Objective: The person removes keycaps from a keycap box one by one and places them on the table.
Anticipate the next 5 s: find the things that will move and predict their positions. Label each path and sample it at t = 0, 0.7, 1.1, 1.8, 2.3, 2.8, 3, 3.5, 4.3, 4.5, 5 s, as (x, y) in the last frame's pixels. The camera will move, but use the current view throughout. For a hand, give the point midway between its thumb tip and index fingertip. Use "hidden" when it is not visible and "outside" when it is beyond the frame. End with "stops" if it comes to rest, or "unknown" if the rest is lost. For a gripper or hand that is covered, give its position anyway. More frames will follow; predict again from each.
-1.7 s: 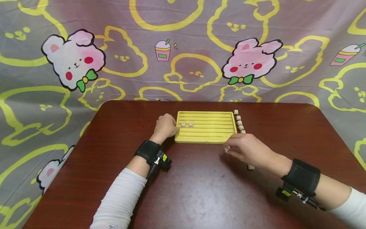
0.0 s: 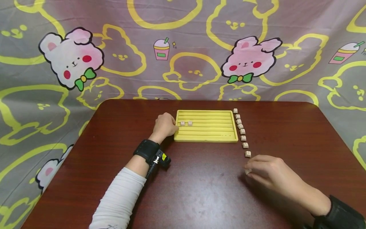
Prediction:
beige keycap: (248, 171) (251, 175) (252, 177) (253, 176) (253, 175) (252, 175) (252, 175) (252, 175) (252, 175) (250, 178) (250, 178)

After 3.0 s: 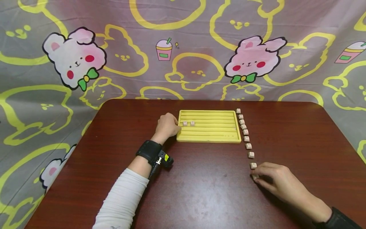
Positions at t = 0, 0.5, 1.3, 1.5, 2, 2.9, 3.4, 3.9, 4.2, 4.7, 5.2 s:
right hand: (242, 175) (242, 174) (243, 174) (244, 174) (237, 169) (208, 146) (197, 133) (187, 126) (184, 125) (181, 124) (181, 124)

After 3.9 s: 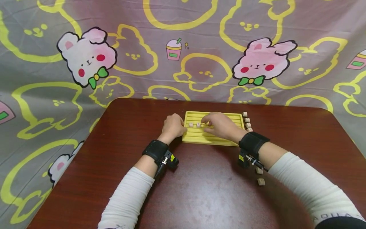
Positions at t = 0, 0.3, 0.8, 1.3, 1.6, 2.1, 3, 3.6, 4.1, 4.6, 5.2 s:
beige keycap: (198, 125) (198, 125) (198, 125) (198, 125) (198, 125) (198, 125) (202, 124) (204, 126) (208, 129) (213, 133) (218, 137)
right hand: (194, 127) (190, 125) (188, 124) (187, 125) (187, 126) (188, 125) (190, 125) (193, 128) (197, 131) (202, 134) (206, 138)

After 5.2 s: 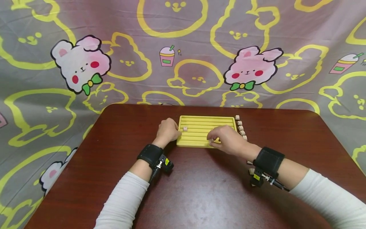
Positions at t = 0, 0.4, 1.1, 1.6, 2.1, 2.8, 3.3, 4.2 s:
beige keycap: (211, 141) (216, 146) (221, 152) (228, 158) (234, 164) (240, 174) (246, 181) (253, 191)
right hand: (200, 141) (205, 147) (210, 153) (216, 158) (222, 164) (228, 174) (234, 180) (240, 188)

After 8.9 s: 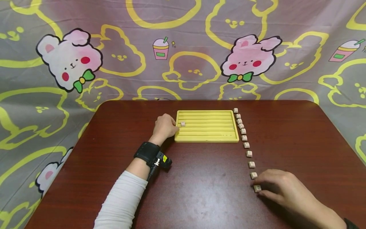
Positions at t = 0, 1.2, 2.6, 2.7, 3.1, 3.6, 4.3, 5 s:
right hand: (244, 185) (200, 151) (176, 127) (175, 126) (173, 124) (173, 125) (175, 125) (177, 125)

